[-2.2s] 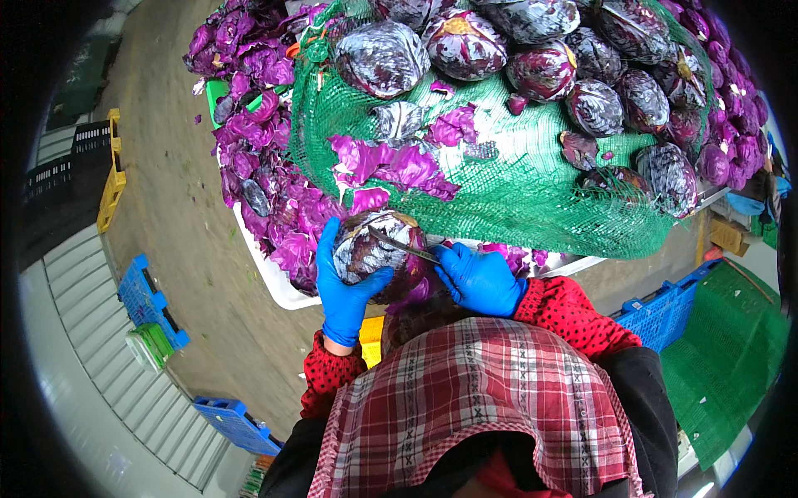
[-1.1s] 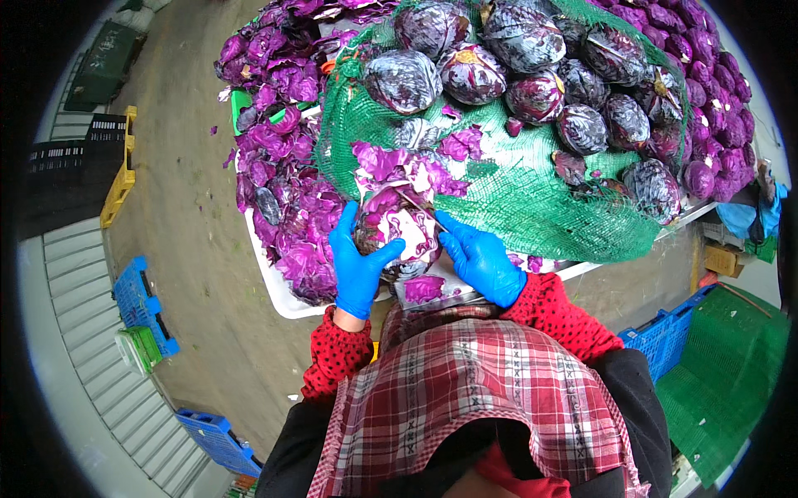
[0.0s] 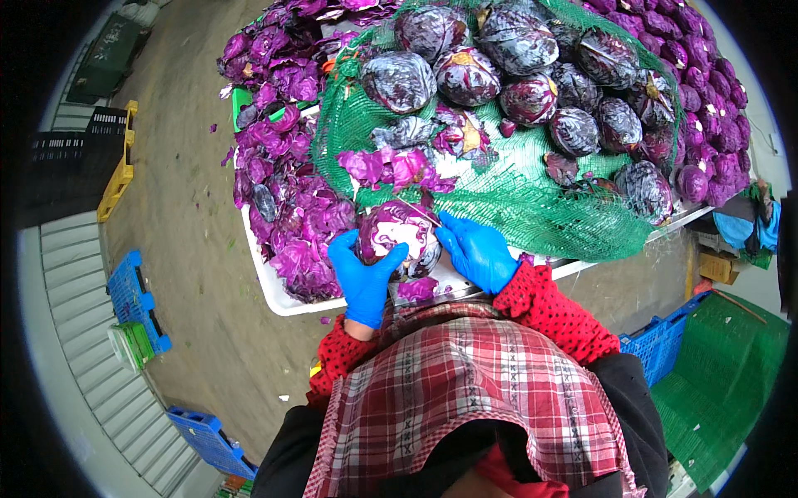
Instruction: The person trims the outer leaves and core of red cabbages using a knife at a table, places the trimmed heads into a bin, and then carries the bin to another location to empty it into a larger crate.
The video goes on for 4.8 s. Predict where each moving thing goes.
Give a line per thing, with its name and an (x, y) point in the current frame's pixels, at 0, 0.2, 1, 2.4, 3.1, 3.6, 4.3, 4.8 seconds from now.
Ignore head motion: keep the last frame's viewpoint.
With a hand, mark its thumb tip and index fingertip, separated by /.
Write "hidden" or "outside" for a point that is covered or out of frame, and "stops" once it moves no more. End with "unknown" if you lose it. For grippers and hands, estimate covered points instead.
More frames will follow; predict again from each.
red cabbage head: (399, 239) (407, 237) (402, 240) (444, 210) (430, 235) (403, 229) (417, 205) (426, 203)
curved knife: (424, 215) (426, 228) (434, 232) hidden hidden (393, 166) (422, 134) hidden
left hand: (396, 247)/(354, 226) (418, 249)/(371, 201) (423, 264)/(364, 208) (440, 259)/(399, 219) (429, 237)/(380, 213) (410, 255)/(365, 224) (444, 232)/(391, 186) (449, 238)/(396, 175)
right hand: (438, 235)/(441, 213) (443, 246)/(450, 232) (440, 259)/(448, 228) (478, 206)/(471, 212) (450, 208)/(459, 220) (408, 185)/(418, 181) (437, 152)/(448, 157) (456, 226)/(464, 192)

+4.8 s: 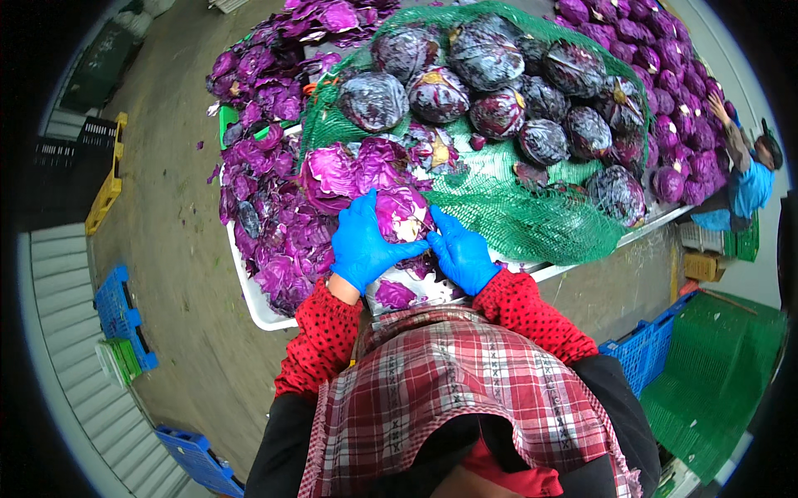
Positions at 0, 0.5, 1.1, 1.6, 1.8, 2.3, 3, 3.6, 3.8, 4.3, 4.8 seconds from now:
red cabbage head: (399, 218) (400, 224) (398, 226) (418, 215) (425, 214) (393, 225) (408, 245) (412, 247) (388, 246) (405, 233) (410, 244)
curved knife: hidden hidden hidden (428, 228) (442, 222) (422, 210) (403, 209) (441, 181) (411, 222) (419, 216) (426, 211)
left hand: (422, 250)/(371, 192) (420, 258)/(373, 195) (415, 260)/(365, 189) (435, 247)/(387, 166) (441, 245)/(391, 165) (401, 239)/(361, 198) (427, 272)/(377, 212) (427, 270)/(369, 208) (391, 256)/(357, 215) (420, 257)/(377, 208) (436, 269)/(392, 214)
right hand: (428, 238)/(436, 206) (421, 237)/(431, 205) (420, 185)/(429, 170) (449, 253)/(454, 231) (458, 241)/(462, 234) (418, 234)/(424, 227) (416, 257)/(429, 215) (437, 202)/(450, 195) (410, 246)/(422, 223) (428, 257)/(447, 223) (438, 230)/(447, 223)

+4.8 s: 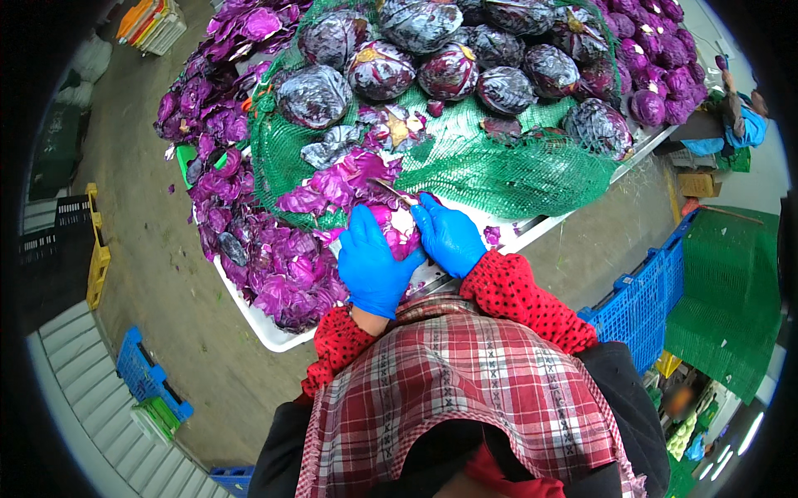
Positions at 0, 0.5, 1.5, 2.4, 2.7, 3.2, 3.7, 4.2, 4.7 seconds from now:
red cabbage head: (389, 233) (368, 250) (350, 273) (356, 274) (349, 262) (346, 261) (323, 280) (297, 266) (320, 271)
curved knife: (398, 193) (385, 209) (359, 242) (365, 243) (358, 190) (377, 205) (327, 211) (413, 208) (331, 237)
left hand: (424, 251)/(362, 206) (392, 283)/(329, 237) (356, 276)/(312, 254) (381, 279)/(321, 253) (344, 261)/(302, 248) (326, 264)/(304, 249) (285, 286)/(299, 246) (251, 280)/(268, 244) (280, 269)/(294, 247)
right hand: (416, 211)/(424, 200) (434, 176)/(448, 158) (370, 280)/(373, 239) (385, 252)/(383, 237) (371, 232)/(376, 204) (393, 245)/(388, 230) (325, 256)/(336, 228) (406, 238)/(412, 215) (345, 268)/(334, 235)

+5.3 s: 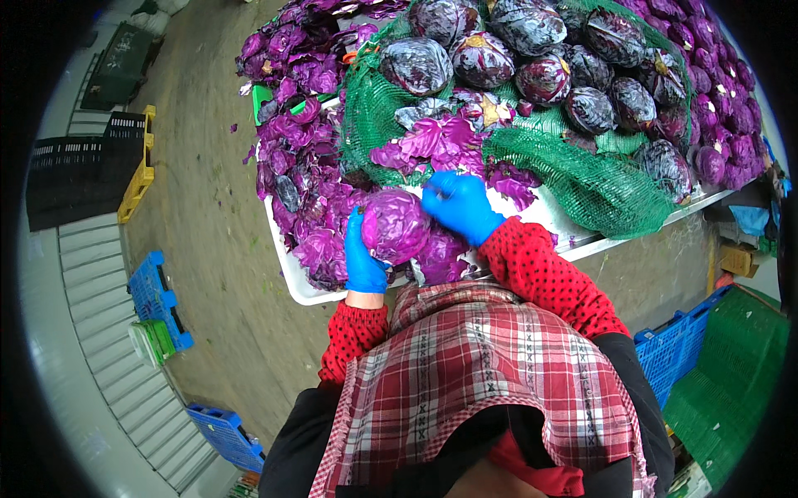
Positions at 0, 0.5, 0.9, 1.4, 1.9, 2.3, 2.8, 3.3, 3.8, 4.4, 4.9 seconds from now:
red cabbage head: (394, 227) (390, 230) (405, 230) (435, 209) (441, 197) (455, 191) (458, 191) (462, 205) (429, 219) (450, 223) (458, 215)
curved knife: (411, 187) (405, 216) (426, 206) (455, 193) (448, 186) (462, 202) (463, 166) (467, 174) (464, 181) (476, 172) (484, 166)
left hand: (355, 210)/(379, 198) (354, 211)/(385, 200) (374, 212)/(380, 203) (457, 237)/(404, 175) (467, 219)/(406, 167) (483, 223)/(416, 170) (487, 218)/(431, 165) (482, 227)/(428, 171) (444, 235)/(387, 190) (473, 248)/(419, 199) (478, 242)/(428, 193)
right hand: (424, 191)/(426, 186) (419, 231)/(412, 204) (429, 224)/(435, 170) (460, 217)/(467, 181) (468, 207)/(467, 166) (478, 219)/(489, 169) (477, 176)/(481, 196) (481, 187)/(488, 176) (466, 203)/(466, 189) (474, 206)/(488, 186) (489, 183)/(502, 179)

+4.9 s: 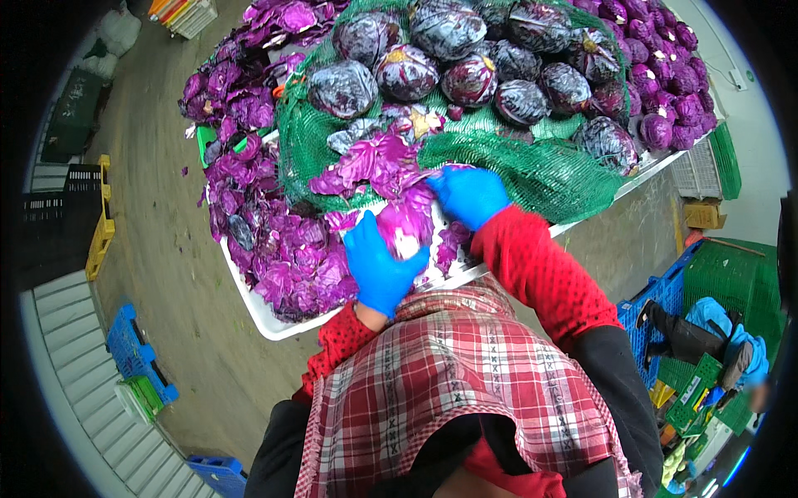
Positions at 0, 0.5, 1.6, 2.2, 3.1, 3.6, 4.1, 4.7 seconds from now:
red cabbage head: (403, 229) (372, 251) (353, 247) (363, 249) (361, 251) (361, 251) (359, 242) (403, 238)
curved knife: (424, 177) (392, 151) (362, 216) (376, 163) (377, 210) (373, 211) (372, 164) (407, 181)
left hand: (428, 252)/(371, 212) (382, 264)/(344, 220) (283, 242)/(286, 252) (334, 241)/(330, 219) (300, 221)/(288, 205) (326, 184)/(295, 159) (352, 218)/(349, 201) (371, 222)/(371, 209)
right hand: (431, 193)/(444, 187) (392, 188)/(396, 168) (377, 239)/(379, 225) (386, 192)/(394, 189) (383, 231)/(388, 225) (381, 231)/(386, 226) (378, 185)/(390, 188) (403, 268)/(432, 206)

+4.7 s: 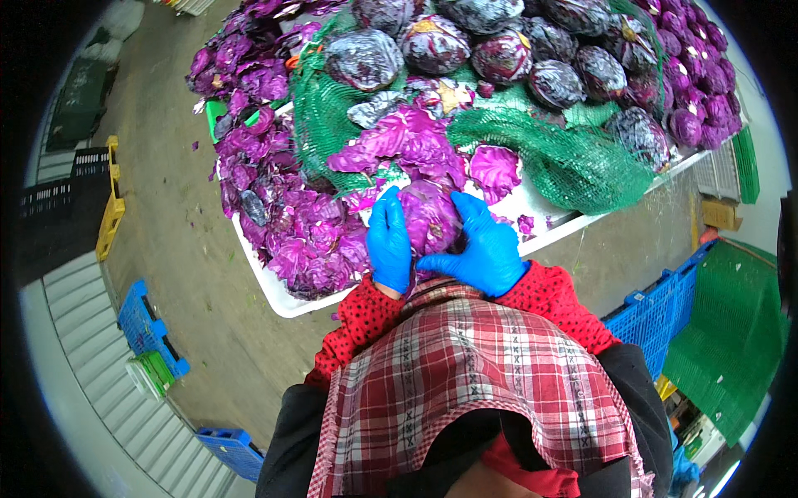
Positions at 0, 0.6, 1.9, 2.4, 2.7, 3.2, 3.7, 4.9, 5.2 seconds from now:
red cabbage head: (425, 219) (437, 218) (429, 217) (431, 228) (434, 233) (435, 236) (435, 239) (406, 218) (386, 195)
curved knife: (429, 159) (473, 184) (491, 141) (441, 182) (450, 180) (444, 184) (420, 189) (449, 171) (431, 178)
left hand: (390, 202)/(391, 187) (418, 204)/(400, 188) (398, 204)/(390, 186) (450, 246)/(401, 195) (455, 255)/(410, 199) (451, 261)/(409, 206) (446, 266)/(407, 208) (401, 212)/(378, 179) (380, 198)/(367, 174)
right hand: (425, 253)/(458, 188) (456, 237)/(462, 198) (485, 174)/(498, 170) (448, 216)/(462, 211) (455, 220)/(469, 218) (467, 217)/(474, 215) (444, 214)/(450, 204) (435, 215)/(437, 193) (428, 198)/(427, 175)

